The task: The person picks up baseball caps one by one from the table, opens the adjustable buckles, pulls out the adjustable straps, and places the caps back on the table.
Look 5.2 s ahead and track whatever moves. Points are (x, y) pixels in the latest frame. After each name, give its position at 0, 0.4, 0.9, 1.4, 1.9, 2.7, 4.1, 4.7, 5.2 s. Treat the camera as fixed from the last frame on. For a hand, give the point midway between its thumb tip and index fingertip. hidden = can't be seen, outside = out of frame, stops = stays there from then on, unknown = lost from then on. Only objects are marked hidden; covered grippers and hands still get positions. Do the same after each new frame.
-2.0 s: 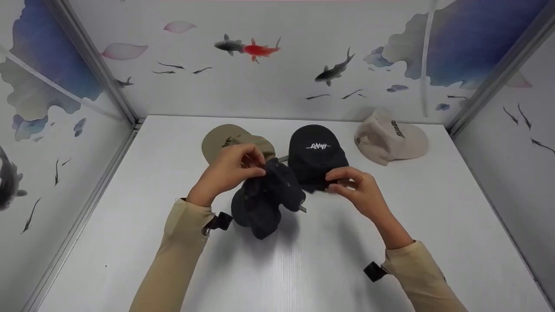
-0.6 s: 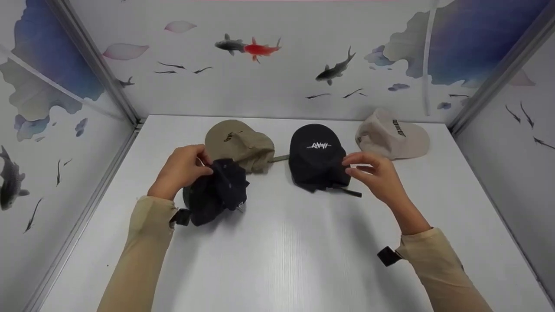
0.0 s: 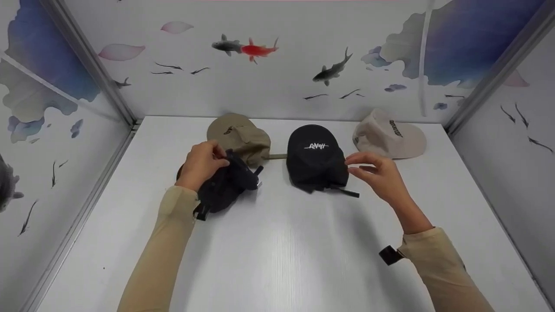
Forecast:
left hand: (230, 161) (234, 171) (234, 173) (236, 176) (246, 178) (263, 190) (271, 201) stops
right hand: (351, 167) (354, 168) (359, 161) (362, 147) (368, 138) (380, 138) (377, 126) (375, 133) (386, 130)

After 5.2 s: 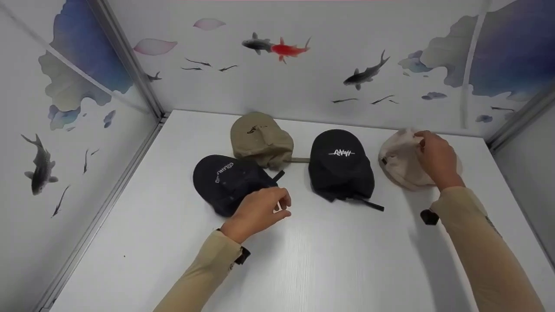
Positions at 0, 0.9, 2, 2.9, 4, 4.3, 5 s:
cream baseball cap: (415, 159) (412, 163) (377, 176) (348, 204) (339, 208) (338, 210) (338, 201)
left hand: (293, 211) (300, 213) (309, 196) (327, 204) (327, 203) (328, 201) (326, 192)
right hand: (420, 142) (436, 141) (402, 148) (360, 175) (353, 184) (357, 188) (333, 217)

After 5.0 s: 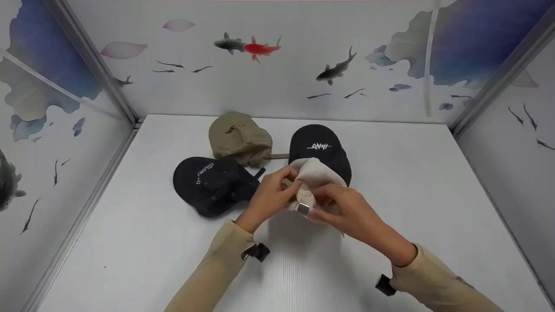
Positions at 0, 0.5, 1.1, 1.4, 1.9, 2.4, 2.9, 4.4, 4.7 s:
cream baseball cap: (317, 189) (316, 185) (315, 182) (312, 181) (307, 180) stops
left hand: (305, 183) (304, 179) (307, 178) (309, 185) (303, 184) (300, 178) (296, 178) stops
right hand: (313, 206) (311, 203) (313, 200) (311, 196) (309, 190) (310, 181) stops

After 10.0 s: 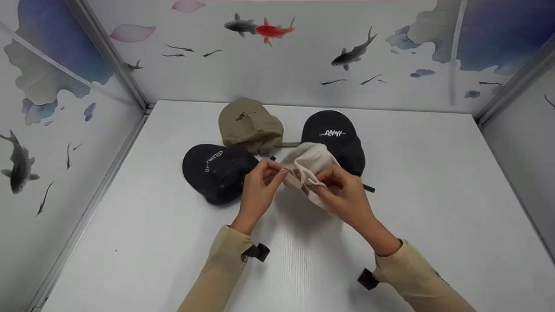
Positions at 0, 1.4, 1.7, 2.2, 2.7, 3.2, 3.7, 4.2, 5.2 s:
left hand: (291, 171) (307, 178) (303, 179) (297, 178) (299, 175) (301, 180) (296, 179) (286, 176) (303, 179)

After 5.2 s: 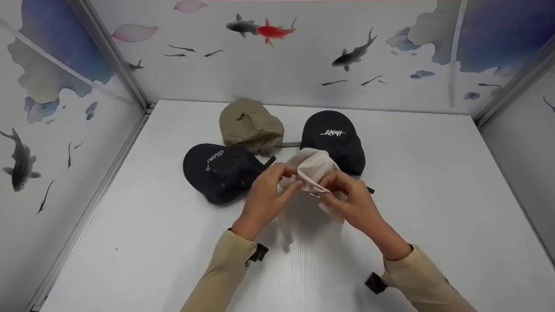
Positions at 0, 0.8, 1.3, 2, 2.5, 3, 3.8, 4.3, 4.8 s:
cream baseball cap: (312, 180) (320, 191) (323, 196) (366, 171) (403, 151) (418, 170) (417, 171) (417, 165) (416, 155)
left hand: (303, 178) (308, 174) (312, 182) (296, 182) (295, 184) (295, 180) (273, 133) (271, 134) (268, 133)
right hand: (324, 193) (323, 159) (331, 168) (383, 135) (426, 119) (433, 140) (428, 150) (421, 153) (420, 148)

